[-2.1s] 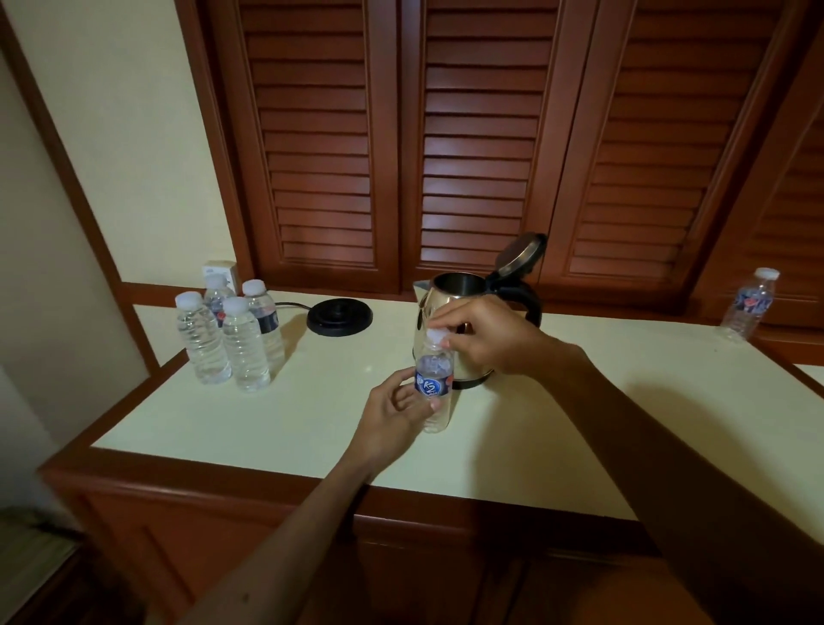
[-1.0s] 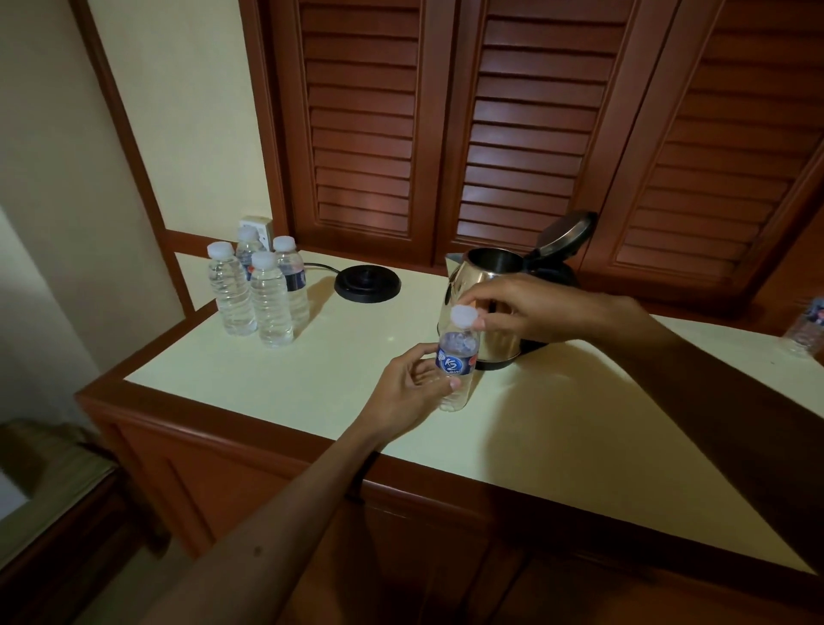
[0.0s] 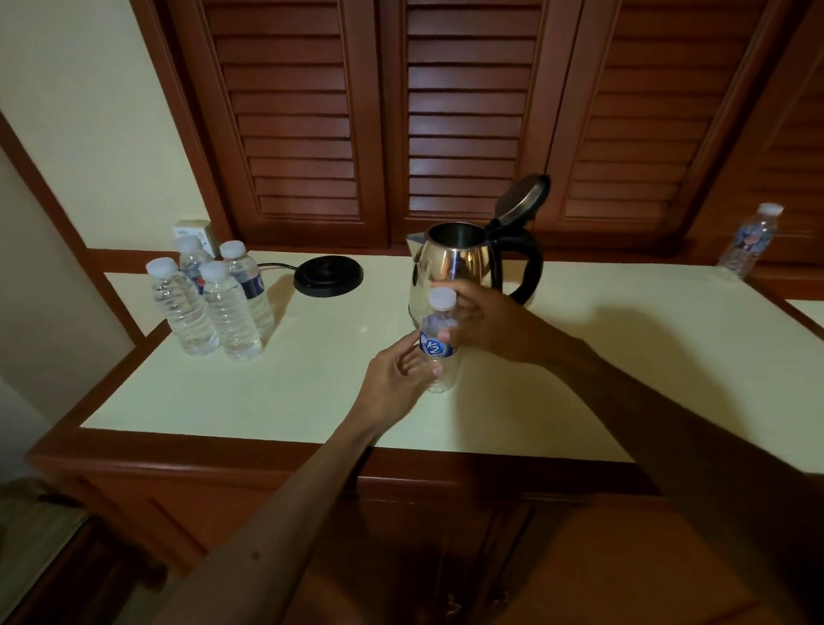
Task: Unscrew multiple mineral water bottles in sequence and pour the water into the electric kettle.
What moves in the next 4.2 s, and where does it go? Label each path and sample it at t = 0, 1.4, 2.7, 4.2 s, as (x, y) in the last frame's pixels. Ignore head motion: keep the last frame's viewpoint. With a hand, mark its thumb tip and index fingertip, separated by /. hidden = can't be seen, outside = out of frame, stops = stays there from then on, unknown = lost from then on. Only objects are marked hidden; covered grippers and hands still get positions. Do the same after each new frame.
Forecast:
water bottle with blue label: (439, 343) outside outside hidden
white bottle cap: (442, 298) outside outside hidden
left hand: (444, 370)/(439, 333) (673, 300)/(649, 288) (678, 299)/(652, 289) (229, 360)/(235, 356)
right hand: (437, 335)/(429, 294) (773, 287)/(794, 264) (757, 290)/(772, 282) (334, 371)/(337, 348)

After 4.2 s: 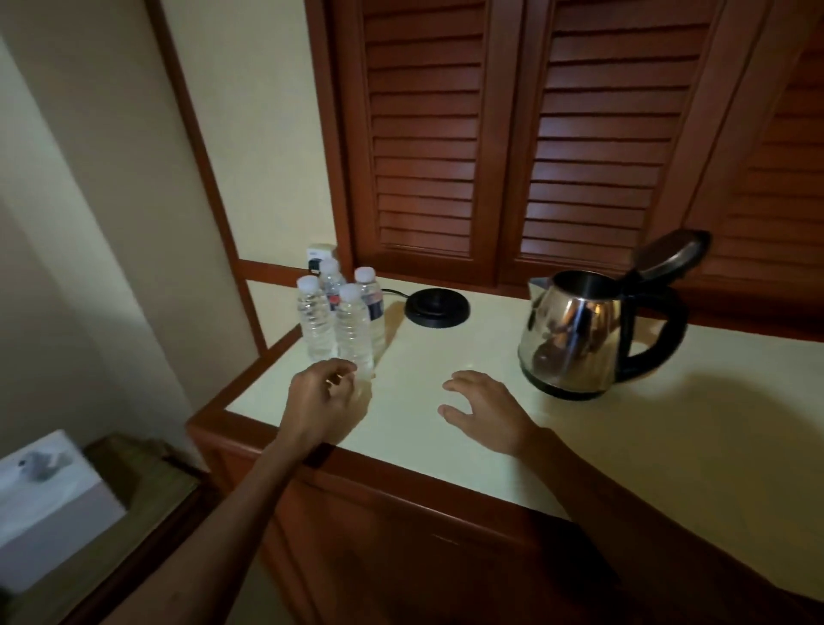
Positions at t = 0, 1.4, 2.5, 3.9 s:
clear unlabeled water bottle: (315, 321) (396, 368) (501, 351) (499, 348)
white bottle cap: (308, 283) (396, 325) (506, 309) hidden
left hand: (351, 375)/(356, 372) (409, 403)/(401, 370) (508, 388)/(510, 361) (504, 383)/(504, 350)
right hand: (441, 403)/(445, 381) (435, 338)/(437, 321) (502, 316)/(510, 319) (552, 411)/(551, 406)

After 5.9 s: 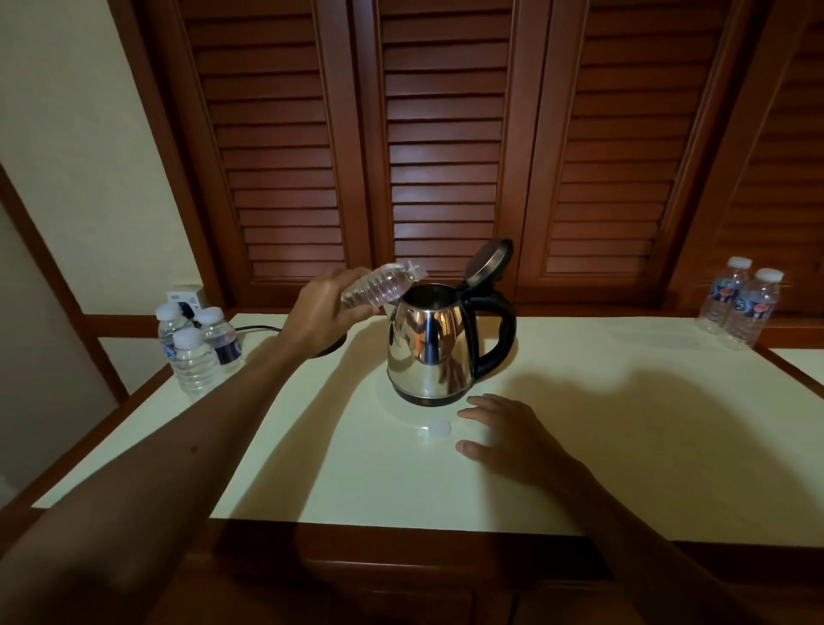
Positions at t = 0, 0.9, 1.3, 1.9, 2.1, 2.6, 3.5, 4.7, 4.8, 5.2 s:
clear unlabeled water bottle: (377, 287) (379, 286) (377, 288) (375, 286) (376, 285) (380, 283) (385, 261) (370, 300) (369, 311) (375, 369)
left hand: (374, 309)/(372, 275) (372, 308)/(368, 271) (370, 310)/(364, 268) (367, 303)/(370, 265) (368, 302)/(372, 264) (369, 301)/(376, 265) (368, 276)/(383, 246) (360, 322)/(353, 292) (366, 340)/(355, 308) (380, 392)/(368, 368)
right hand: (459, 441)/(458, 406) (460, 440)/(459, 407) (460, 439)/(459, 409) (460, 439)/(459, 408) (461, 440)/(458, 407) (460, 439)/(458, 407) (460, 439)/(459, 407) (431, 414)/(441, 407) (421, 428)/(433, 408) (425, 381)/(427, 395)

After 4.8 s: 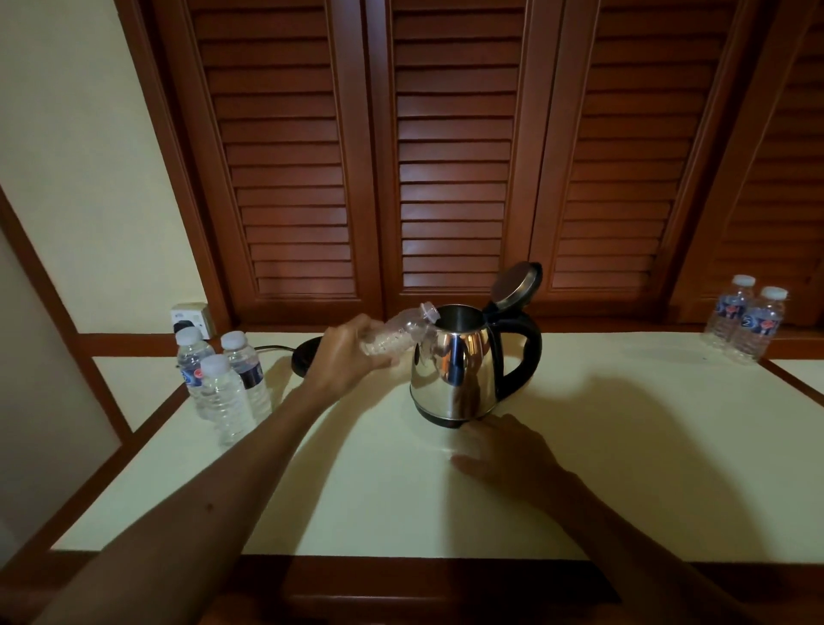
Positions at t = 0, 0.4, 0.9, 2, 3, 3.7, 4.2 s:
clear unlabeled water bottle: (397, 334) (404, 393) (395, 397) (394, 398) (397, 399) (553, 409) (754, 384)
white bottle cap: hidden hidden (401, 358) (394, 359) (399, 363) (556, 369) (760, 347)
left hand: (395, 363)/(382, 331) (412, 416)/(397, 392) (406, 420)/(391, 407) (403, 427)/(392, 411) (408, 432)/(394, 411) (464, 457)/(467, 461) (638, 413)/(640, 421)
right hand: (454, 452)/(462, 430) (458, 405)/(461, 419) (408, 361)/(387, 345) (374, 362)/(403, 355) (383, 388)/(396, 366) (538, 393)/(548, 375) (723, 384)/(744, 356)

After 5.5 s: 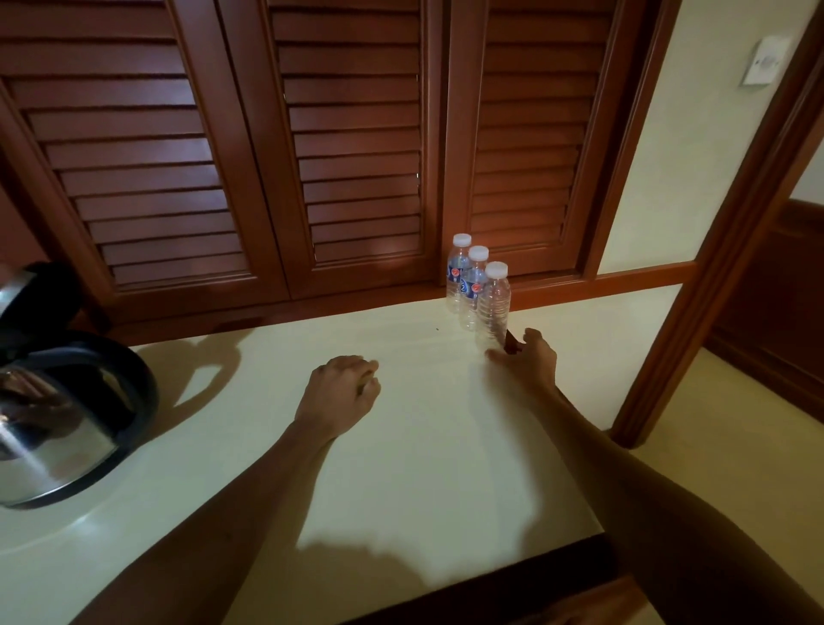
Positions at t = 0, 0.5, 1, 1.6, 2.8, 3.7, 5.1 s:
left hand: (369, 378)/(372, 370) (337, 428)/(343, 410) (6, 593)/(33, 559) outside outside outside outside
right hand: (488, 352)/(523, 336) (401, 429)/(420, 413) (84, 563)/(118, 513) outside outside outside outside

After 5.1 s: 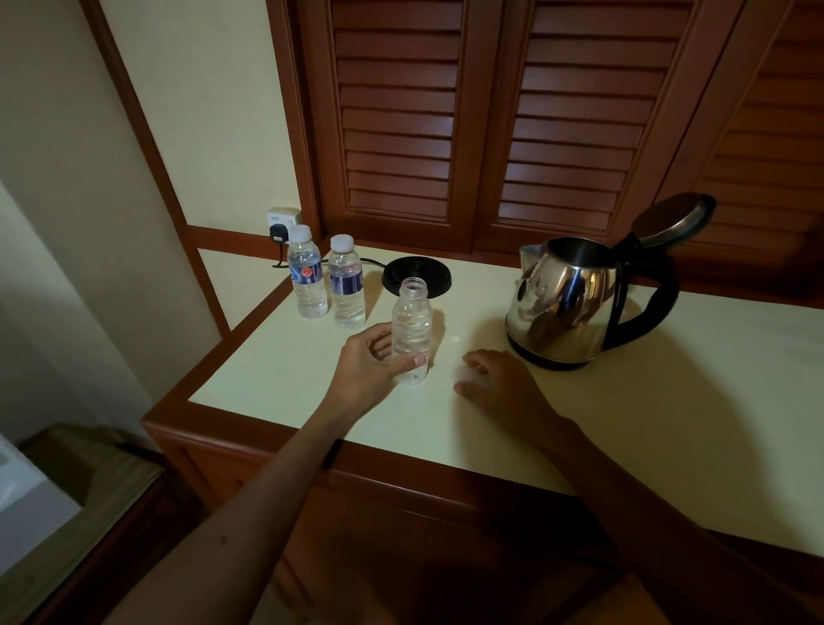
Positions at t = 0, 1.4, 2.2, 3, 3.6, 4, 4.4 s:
clear unlabeled water bottle: (411, 331) (529, 239) stops
left hand: (420, 365)/(411, 335) (526, 269)/(521, 229) (527, 260)/(533, 223) (524, 256)/(531, 218) (522, 254)/(539, 209) stops
right hand: (458, 381)/(464, 356) (596, 407)/(595, 367) (591, 408)/(591, 370) (595, 416)/(589, 398) stops

